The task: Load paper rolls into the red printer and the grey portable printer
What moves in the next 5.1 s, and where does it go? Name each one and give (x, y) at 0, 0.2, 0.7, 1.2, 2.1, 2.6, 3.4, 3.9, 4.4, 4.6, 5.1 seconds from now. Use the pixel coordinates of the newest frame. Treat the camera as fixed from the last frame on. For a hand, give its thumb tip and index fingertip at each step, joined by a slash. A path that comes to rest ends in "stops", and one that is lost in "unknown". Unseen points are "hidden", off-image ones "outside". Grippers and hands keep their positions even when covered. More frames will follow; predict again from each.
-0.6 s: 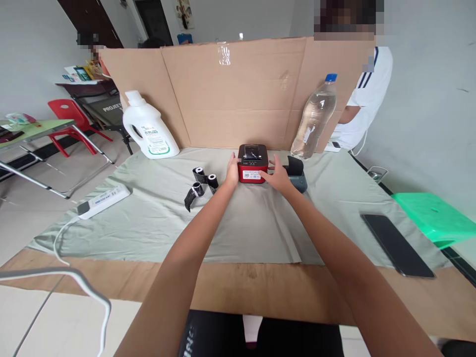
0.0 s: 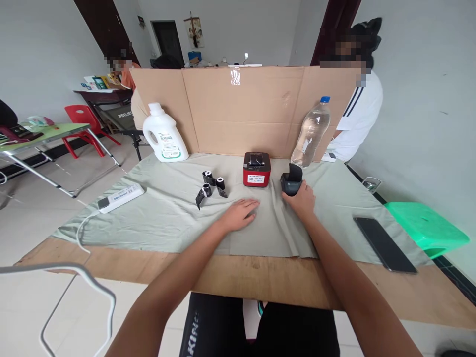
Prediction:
grey portable printer: (291, 184) (279, 196) (257, 210) (257, 214) stops
black paper roll with white core: hidden hidden hidden hidden hidden (260, 202) (256, 195) (244, 194) (241, 192) stops
left hand: (255, 215)/(262, 204) (252, 206)/(255, 201) (249, 204)/(253, 209) (249, 208)/(252, 206) (252, 212)/(261, 210) (254, 220)/(264, 224) (248, 205)/(251, 200) (243, 198)/(241, 191) (240, 198)/(238, 189) (239, 196)/(236, 187) (239, 195)/(238, 190)
right hand: (284, 193)/(304, 181) (274, 205)/(294, 189) (253, 223)/(272, 199) (252, 227)/(271, 203) (269, 210)/(275, 196) (271, 186)/(262, 186) (264, 198)/(261, 195) (245, 191)/(245, 196) (243, 193)/(244, 190) (242, 192)/(244, 192) (243, 194)/(242, 188)

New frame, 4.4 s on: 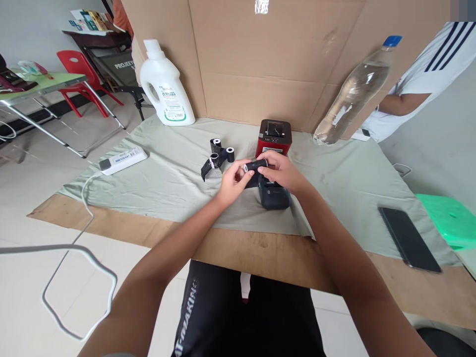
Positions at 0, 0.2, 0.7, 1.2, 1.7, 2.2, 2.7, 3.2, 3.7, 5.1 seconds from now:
black paper roll with white core: (255, 166) (255, 163) (255, 165) (258, 170) (245, 166) (190, 148) (197, 155) stops
black paper roll with white core: (216, 146) (216, 146) (216, 146) (216, 146) (216, 146) (216, 146) (216, 146) (216, 146) (219, 145) (274, 174)
left hand: (253, 172)/(251, 163) (252, 170)/(248, 160) (252, 170)/(251, 164) (258, 183)/(257, 159) (248, 172)/(247, 156) (189, 139)/(187, 144) (194, 148)/(192, 153) (184, 141)/(183, 145) (217, 144)/(221, 137) (277, 200)/(282, 195)
right hand: (258, 167)/(258, 164) (257, 166)/(258, 166) (257, 168)/(256, 161) (257, 167)/(252, 161) (248, 176)/(239, 160) (220, 214)/(208, 198) (221, 213)/(211, 204) (221, 213)/(211, 203) (220, 213)/(212, 202) (282, 176)/(275, 175)

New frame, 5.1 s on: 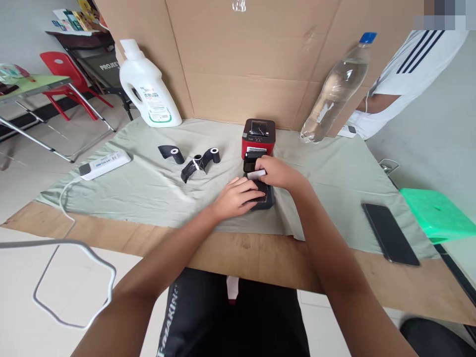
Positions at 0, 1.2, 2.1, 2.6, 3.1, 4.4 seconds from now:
red printer with black lid: (258, 137) (258, 137) (258, 137) (258, 137) (258, 137) (248, 179)
grey portable printer: (261, 191) (261, 189) (257, 194) (275, 183) (299, 169) (299, 169)
left hand: (259, 200)/(264, 195) (263, 206)/(267, 204) (256, 193)/(249, 172) (261, 200)/(257, 182) (247, 171)/(242, 156) unknown
right hand: (265, 175)/(258, 174) (264, 179)/(261, 177) (245, 187)/(254, 179) unknown

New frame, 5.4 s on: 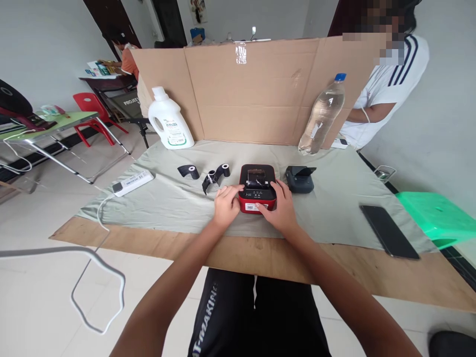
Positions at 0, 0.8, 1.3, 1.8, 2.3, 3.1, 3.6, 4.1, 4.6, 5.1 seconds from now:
black paper roll with scuffed tail: hidden hidden (256, 183) (257, 183) (240, 178) (226, 178) (227, 179) (228, 188) (225, 186) (221, 179)
left hand: (232, 199)/(245, 188) (246, 204)/(247, 186) (246, 205)/(248, 189) (243, 203)/(246, 190) (227, 187)/(230, 181) (224, 185)/(219, 174) (228, 187)/(223, 176) (236, 198)/(225, 175) (233, 196)/(218, 173) (230, 194)/(221, 176)
right hand: (259, 203)/(269, 184) (272, 181)/(270, 165) (263, 166)/(261, 171) (261, 187)/(258, 187) (245, 180)/(240, 180) (230, 179)/(227, 175) (230, 179)/(226, 171) (240, 191)/(232, 184) (245, 174)/(237, 169) (227, 182)/(220, 177)

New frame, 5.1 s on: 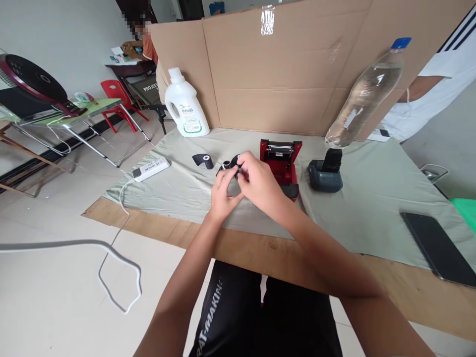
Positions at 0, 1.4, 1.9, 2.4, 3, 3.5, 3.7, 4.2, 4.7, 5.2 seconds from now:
red printer with black lid: (280, 173) (280, 173) (280, 173) (280, 173) (280, 173) (280, 173) (280, 173) (280, 181) stops
black paper roll with scuffed tail: (238, 172) (232, 172) (224, 148) (232, 157) hidden hidden hidden (229, 154) stops
black paper roll with white core: (241, 160) (241, 160) (241, 160) (241, 160) (238, 140) (283, 153) (293, 131) (279, 176) (280, 181) (286, 180)
left hand: (246, 189)/(238, 168) (234, 179)/(226, 168) (226, 154)/(222, 148) (232, 153)/(231, 139) (235, 137)/(233, 138) (281, 146)/(270, 157) (284, 149)/(278, 142) (274, 203)/(270, 196) (266, 186)/(267, 199) (276, 183)/(272, 197)
right hand: (243, 175)/(236, 169) (231, 177)/(229, 168) (211, 226)/(201, 223) (211, 226)/(204, 221) (231, 186)/(231, 195) (284, 159)/(280, 156) (293, 139)/(283, 135) (284, 175)/(280, 177) (279, 175)/(275, 179) (292, 144)/(285, 146)

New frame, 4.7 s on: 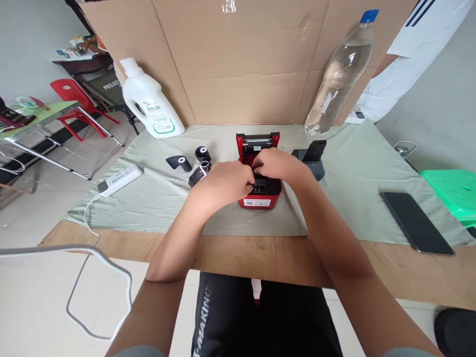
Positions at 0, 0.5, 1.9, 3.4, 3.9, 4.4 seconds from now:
red printer with black lid: (259, 178) (260, 175) (258, 180) (257, 179) (256, 146) (256, 140)
left hand: (244, 186)/(248, 200) (255, 181)/(252, 197) (243, 179)/(239, 169) (245, 173)/(244, 163) (245, 145)/(239, 130) (240, 143)/(238, 138)
right hand: (259, 171)/(256, 175) (270, 135)/(262, 138) (273, 175)/(266, 154) (270, 173)/(271, 154) (262, 162)/(266, 140) (274, 154)/(282, 133)

